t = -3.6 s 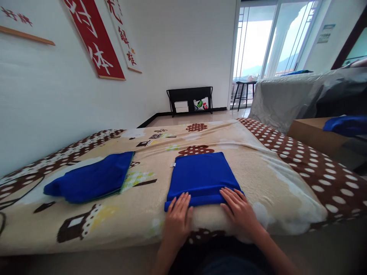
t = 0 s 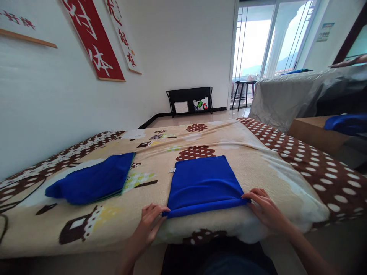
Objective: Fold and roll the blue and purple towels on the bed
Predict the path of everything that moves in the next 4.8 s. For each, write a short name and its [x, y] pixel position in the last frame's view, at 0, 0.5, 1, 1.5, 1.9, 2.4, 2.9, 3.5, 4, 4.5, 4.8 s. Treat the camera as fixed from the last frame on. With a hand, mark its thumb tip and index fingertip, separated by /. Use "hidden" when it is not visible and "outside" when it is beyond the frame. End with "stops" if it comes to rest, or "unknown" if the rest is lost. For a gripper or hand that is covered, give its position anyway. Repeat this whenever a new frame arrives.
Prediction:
left hand: [164, 216]/[170, 209] [165, 215]/[171, 209] [178, 206]/[187, 196] [181, 203]/[185, 194] [190, 197]/[191, 188] [190, 192]/[192, 184] [194, 190]/[195, 181] [186, 189]/[184, 181] [182, 186]/[181, 178] [182, 183]/[183, 175] [166, 196]/[172, 188]
right hand: [249, 204]/[242, 199] [249, 203]/[241, 199] [233, 197]/[224, 190] [230, 194]/[226, 187] [219, 190]/[217, 182] [214, 186]/[215, 182] [214, 185]/[212, 181] [225, 179]/[224, 175] [222, 177]/[221, 171] [221, 175]/[220, 168] [235, 187]/[228, 180]

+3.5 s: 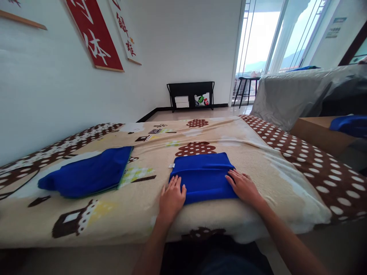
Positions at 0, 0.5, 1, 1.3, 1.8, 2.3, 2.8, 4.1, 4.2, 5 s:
left hand: [185, 185]/[184, 177] [181, 183]/[180, 174] [181, 180]/[182, 171] [164, 193]/[171, 184] [167, 206]/[177, 195] [165, 202]/[168, 192] [194, 199]/[200, 187] [188, 182]/[190, 176] [196, 181]/[199, 175] [181, 162]/[179, 162]
right hand: [225, 177]/[225, 172] [222, 175]/[222, 169] [222, 172]/[221, 165] [236, 186]/[229, 178] [238, 192]/[230, 186] [238, 187]/[233, 185] [211, 196]/[205, 189] [218, 179]/[215, 173] [209, 181]/[205, 175] [223, 159]/[224, 158]

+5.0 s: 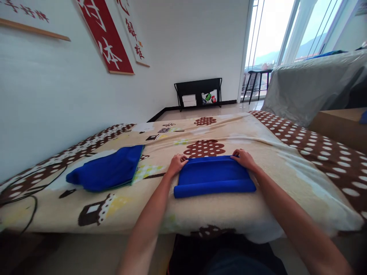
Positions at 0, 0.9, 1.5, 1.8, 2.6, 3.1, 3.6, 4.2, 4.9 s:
left hand: [189, 160]/[187, 160] [204, 169]/[205, 159] [179, 198]/[186, 188] [180, 190]/[187, 183] [199, 189]/[197, 179] [204, 178]/[203, 170] [208, 176]/[211, 165] [191, 178]/[192, 172] [188, 188]/[194, 184]
right hand: [232, 157]/[233, 156] [218, 166]/[214, 158] [251, 192]/[241, 182] [248, 184]/[240, 179] [234, 185]/[232, 175] [225, 175]/[225, 168] [217, 175]/[212, 167] [241, 175]/[236, 168] [245, 185]/[240, 185]

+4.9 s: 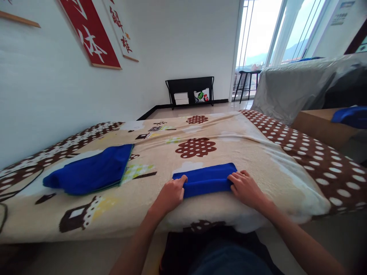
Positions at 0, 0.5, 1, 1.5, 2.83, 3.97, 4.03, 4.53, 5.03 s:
blue towel with white tag: [205, 180] [204, 179] [203, 173] [203, 172] [223, 153] [256, 110] [254, 122] [252, 128] [255, 132]
blue towel: [92, 170] [92, 170] [92, 170] [92, 170] [92, 170] [100, 164] [99, 165] [96, 163] [164, 165]
left hand: [180, 186]/[186, 182] [193, 195]/[194, 178] [184, 179]/[186, 173] [187, 183]/[184, 169] [222, 198]/[218, 188] [121, 168]/[116, 171] [119, 169]/[114, 173] [124, 145]/[121, 147] [225, 190]/[229, 179]
right hand: [234, 180]/[230, 181] [225, 191]/[219, 174] [224, 170]/[221, 169] [224, 175]/[218, 162] [211, 140]/[217, 130] [262, 111]/[270, 108] [260, 125]/[266, 122] [248, 136]/[250, 133] [217, 162]/[214, 160]

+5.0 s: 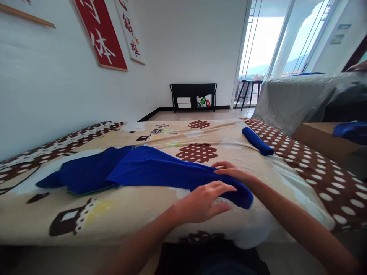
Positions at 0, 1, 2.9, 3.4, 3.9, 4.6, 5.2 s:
blue towel: [169, 172] [203, 184] [208, 174] [194, 162] [196, 188] [199, 185] [194, 181]
left hand: [228, 201]/[233, 189] [138, 182]/[136, 182] [124, 140]/[120, 138] unknown
right hand: [220, 170]/[216, 167] [255, 186]/[252, 182] [281, 159]/[284, 156] [341, 150]/[348, 145] [277, 143]/[277, 145] [244, 148]/[245, 148] [234, 146]/[233, 144]

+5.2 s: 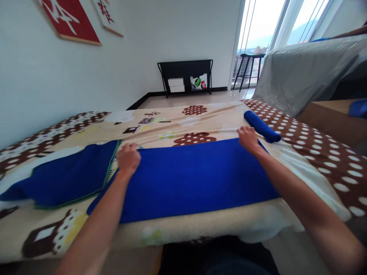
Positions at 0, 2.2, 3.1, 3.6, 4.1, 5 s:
left hand: [138, 149]/[139, 144] [127, 197]/[119, 183] [186, 168]/[185, 156] [132, 160]/[130, 153] [112, 209]/[113, 192] [196, 153]/[195, 146]
right hand: [236, 135]/[234, 132] [261, 181]/[257, 172] [203, 167]/[201, 156] [246, 143]/[245, 137] [267, 178]/[260, 164] [197, 155]/[195, 149]

